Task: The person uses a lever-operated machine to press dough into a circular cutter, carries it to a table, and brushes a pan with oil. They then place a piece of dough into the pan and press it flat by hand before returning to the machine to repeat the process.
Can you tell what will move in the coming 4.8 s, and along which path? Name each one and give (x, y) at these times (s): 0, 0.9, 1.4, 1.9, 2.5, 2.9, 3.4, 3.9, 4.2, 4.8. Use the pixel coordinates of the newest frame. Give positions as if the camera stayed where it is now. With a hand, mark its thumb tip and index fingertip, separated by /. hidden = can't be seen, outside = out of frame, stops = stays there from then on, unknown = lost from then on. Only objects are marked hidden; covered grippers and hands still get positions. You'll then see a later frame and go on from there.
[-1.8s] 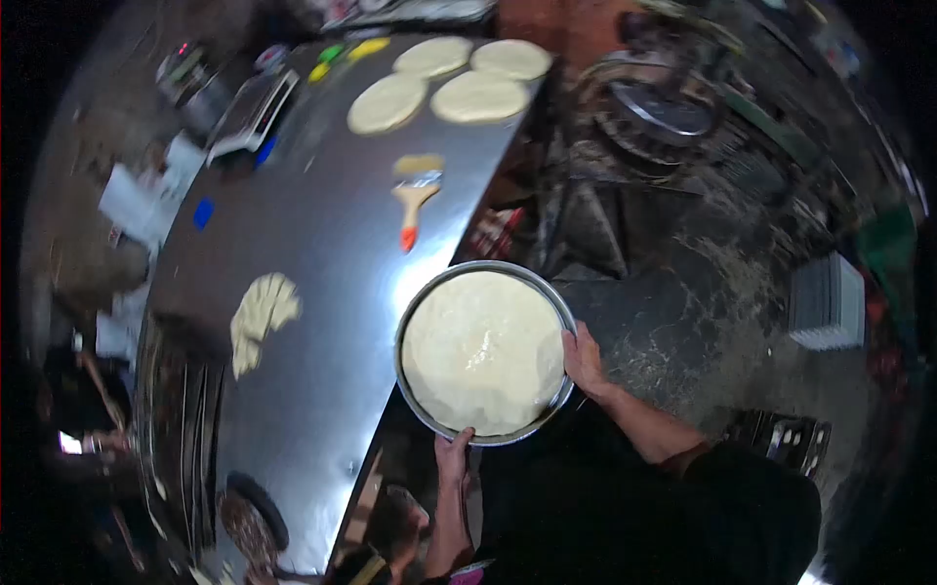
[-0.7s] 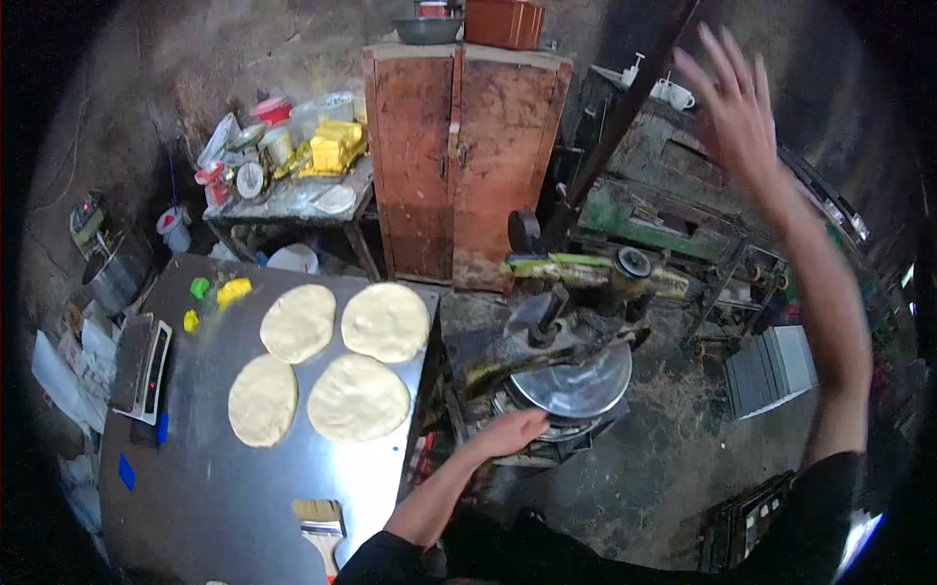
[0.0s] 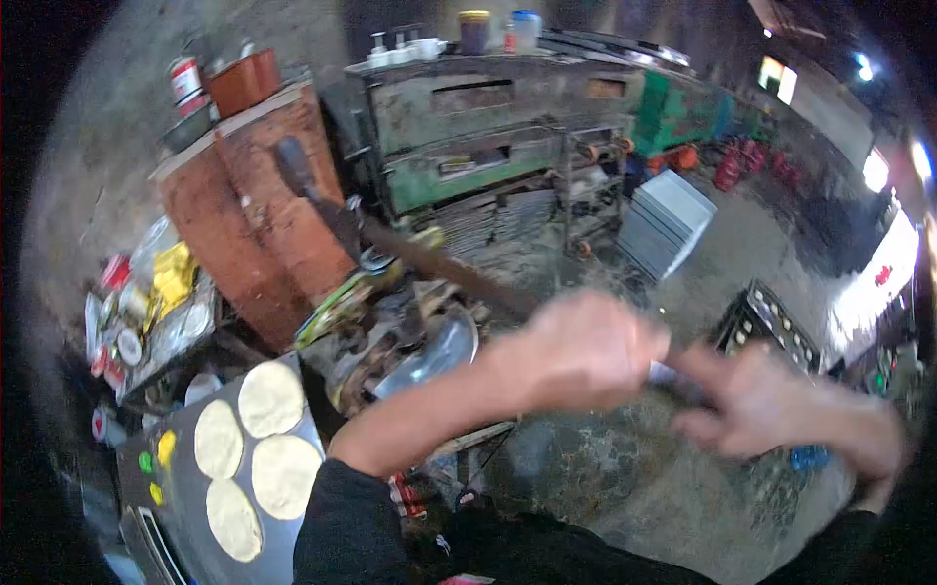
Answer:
round metal pan with handle: hidden hidden hidden hidden hidden (449, 402) (469, 396) (638, 471) (756, 521) hidden
round sheet of dough: hidden hidden hidden hidden hidden hidden (472, 402) (648, 474) (755, 522) (808, 584)
long metal press lever: (505, 300) (482, 400) (452, 394) (462, 396) (560, 251) (304, 148) (270, 134) hidden hidden hidden
left hand: (622, 374)/(626, 354) (430, 312)/(422, 289) (592, 461)/(585, 461) (592, 458)/(586, 458) (654, 294)/(672, 273) (319, 25)/(300, 17) (409, 447)/(410, 447) (591, 433)/(584, 437) (746, 465)/(734, 471) (833, 534)/(822, 541)
right hand: (673, 425)/(673, 379) (621, 478)/(629, 460) (593, 479)/(599, 463) (596, 475)/(602, 459) (781, 280)/(714, 367) (497, 415)/(502, 423) (523, 399)/(508, 419) (706, 494)/(682, 503) (779, 566)/(763, 569) unknown

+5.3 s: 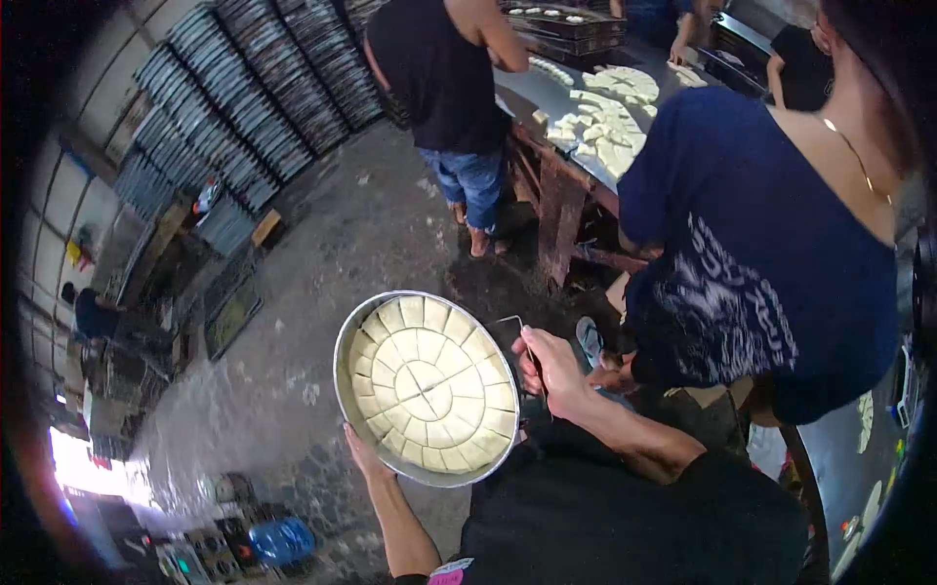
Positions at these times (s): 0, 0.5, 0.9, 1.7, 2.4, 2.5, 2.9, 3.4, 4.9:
round metal pan with handle: (426, 388) (479, 169) (549, 40) (705, 56) (730, 96) (730, 95) (733, 92) (726, 73) (731, 78)
round sheet of dough: (426, 389) (481, 180) (551, 36) hidden hidden hidden hidden (722, 87) (726, 86)
left hand: (343, 434)/(355, 418) (455, 202)/(469, 206) (551, 56)/(558, 38) (708, 56)/(709, 55) (704, 94)/(711, 98) (704, 93)/(712, 97) (712, 100)/(714, 103) (720, 104)/(725, 103) (739, 126)/(741, 128)
right hand: (528, 342)/(516, 365) (489, 113)/(491, 112) (541, 25)/(545, 27) (702, 49)/(705, 54) (710, 90)/(714, 92) (709, 91)/(714, 92) (713, 85)/(716, 85) (725, 66)/(730, 71) (726, 61)/(732, 65)

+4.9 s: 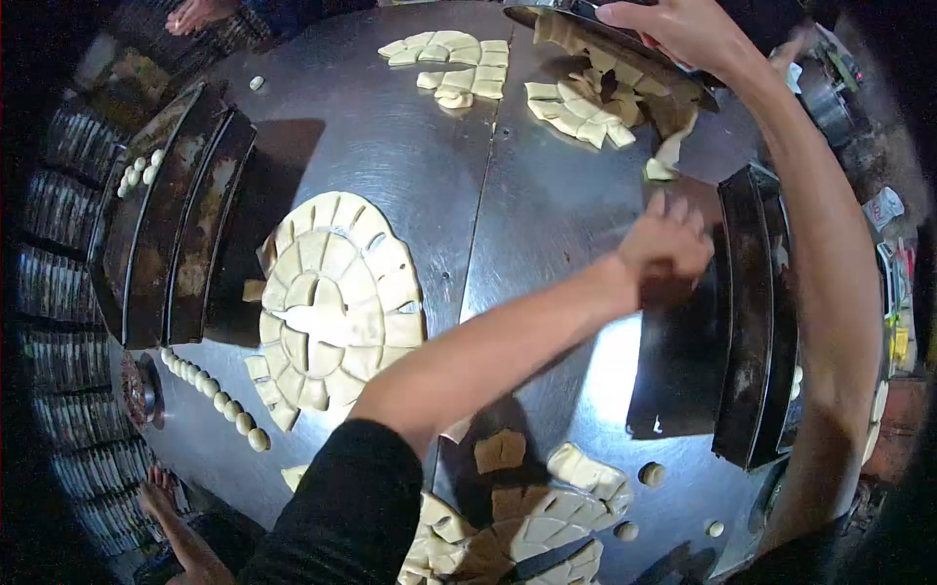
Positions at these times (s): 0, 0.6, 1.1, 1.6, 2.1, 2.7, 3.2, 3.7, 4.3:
round metal pan with handle: (608, 44) (602, 44) (683, 1) hidden hidden outside outside (785, 564) (801, 494)
round sheet of dough: (608, 99) (591, 119) (590, 81) stops
left hand: (689, 261)/(688, 244) (497, 551)/(510, 521) outside/(365, 575) outside outside outside outside (788, 567)/(796, 551) (802, 524)/(802, 509)
right hand: (610, 10)/(632, 17) (553, 83)/(552, 60) (674, 14)/(683, 27) unknown

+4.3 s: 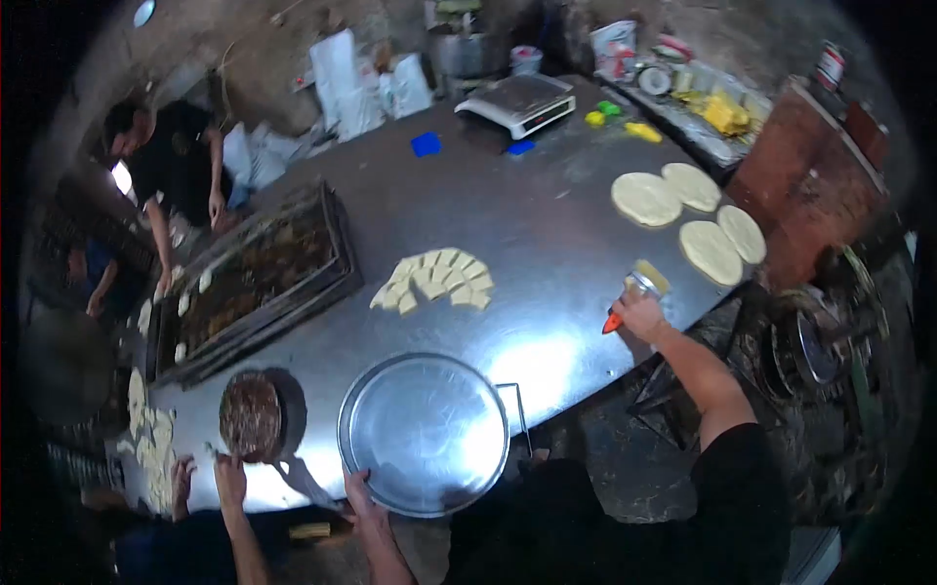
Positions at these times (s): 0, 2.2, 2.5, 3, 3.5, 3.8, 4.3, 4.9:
round metal pan with handle: (425, 434) (424, 393) (412, 402) (455, 311) stops
wooden brush with orange tip: (638, 295) (404, 439) (577, 263) stops
thick dough disc: (710, 253) (710, 253) (710, 253) (710, 253) (721, 245) (713, 252) (675, 206) (404, 392)
left hand: (366, 473)/(358, 452) (340, 412)/(342, 406) (330, 411)/(324, 405) (646, 240)/(642, 231) (717, 215)/(716, 211) (718, 229)/(714, 230) (663, 202)/(656, 200) (376, 373)/(379, 362)
right hand: (622, 308)/(619, 299) (412, 441)/(411, 442) (559, 284)/(561, 272) (696, 248)/(691, 238) (738, 226)/(737, 226) (732, 237)/(728, 240) (700, 210)/(698, 203) (406, 356)/(409, 343)

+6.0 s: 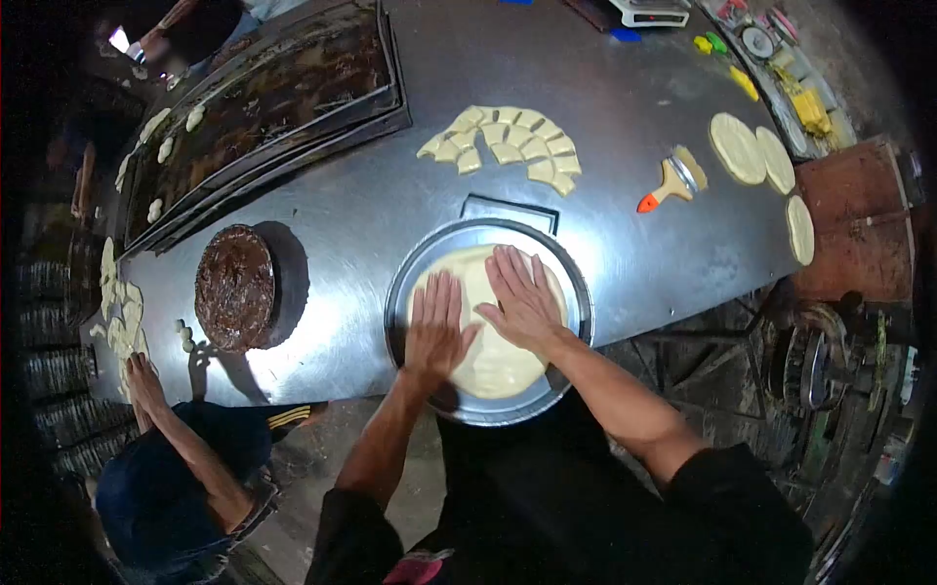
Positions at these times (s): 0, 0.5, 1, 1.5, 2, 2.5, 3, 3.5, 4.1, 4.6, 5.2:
round metal pan with handle: (489, 322) (512, 318) (509, 293) (493, 317) (498, 300) (503, 303) (513, 314) (517, 318) (536, 304) (537, 315) (537, 312)
thick dough disc: (486, 322) (510, 315) (506, 290) (494, 314) (498, 299) (499, 304) (509, 311) (513, 319) (532, 305) stops
left hand: (476, 325)/(457, 284) (511, 312)/(494, 268) (414, 243)/(403, 225) (408, 279)/(407, 253) (481, 284)/(463, 246) (485, 269)/(470, 229) (496, 292)/(484, 251) (507, 279)/(508, 242) (488, 255)/(487, 222) (443, 299)/(433, 274) (534, 276)/(526, 238)
right hand: (481, 301)/(490, 263) (522, 266)/(518, 240) (454, 276)/(460, 233) (455, 299)/(455, 254) (487, 263)/(479, 226) (506, 266)/(531, 230) (526, 279)/(537, 240) (530, 287)/(540, 246) (525, 266)/(541, 230) (504, 272)/(514, 231) (550, 279)/(557, 238)

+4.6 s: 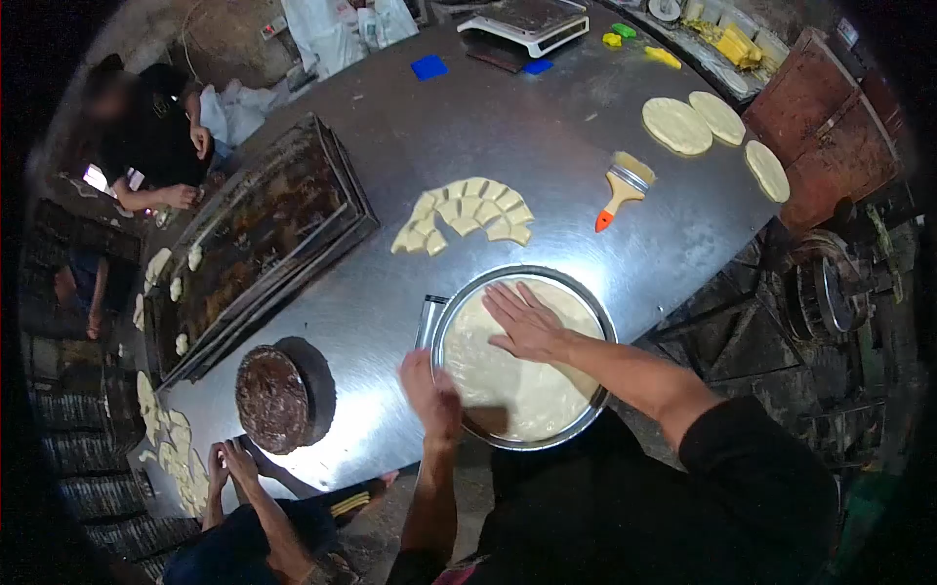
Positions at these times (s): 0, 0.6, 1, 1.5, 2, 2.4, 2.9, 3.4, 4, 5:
round metal pan with handle: (524, 357) (528, 353) (539, 346) (531, 358) (523, 355) (515, 363) (508, 376) (513, 383) (536, 373) (539, 350)
thick dough disc: (523, 358) (527, 353) (536, 346) (530, 358) (522, 356) (514, 362) (506, 374) (512, 382) (534, 374) (539, 350)
left hand: (442, 367)/(428, 349) (516, 324)/(499, 294) (445, 338)/(443, 330) (457, 360)/(442, 336) (515, 331)/(499, 297) (505, 335)/(486, 302) (494, 349)/(466, 318) (491, 365)/(469, 336) (512, 353)/(491, 322) (450, 351)/(435, 331)
right hand: (488, 329)/(487, 291) (529, 322)/(526, 285) (470, 357)/(466, 318) (493, 336)/(493, 299) (523, 317)/(528, 281) (528, 337)/(539, 297) (519, 349)/(527, 305) (517, 350)/(511, 312) (529, 347)/(532, 305) (584, 307)/(586, 265)

